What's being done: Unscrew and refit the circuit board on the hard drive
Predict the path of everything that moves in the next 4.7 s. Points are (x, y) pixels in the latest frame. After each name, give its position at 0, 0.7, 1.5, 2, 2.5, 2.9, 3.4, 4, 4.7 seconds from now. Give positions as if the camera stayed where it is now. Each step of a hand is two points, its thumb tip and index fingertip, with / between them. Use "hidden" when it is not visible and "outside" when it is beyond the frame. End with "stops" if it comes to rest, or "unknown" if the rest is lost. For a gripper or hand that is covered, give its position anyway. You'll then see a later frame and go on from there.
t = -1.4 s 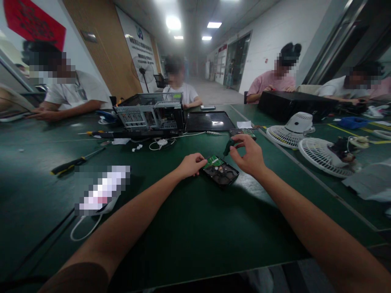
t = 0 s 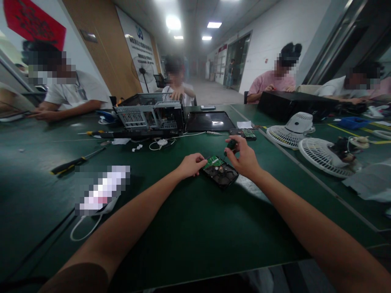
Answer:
right hand: (227, 151)/(228, 136) (226, 151)/(231, 137) (227, 152)/(230, 137) (227, 150)/(229, 136) (229, 149)/(231, 138) (229, 148)/(234, 142) (231, 149)/(232, 141) stops

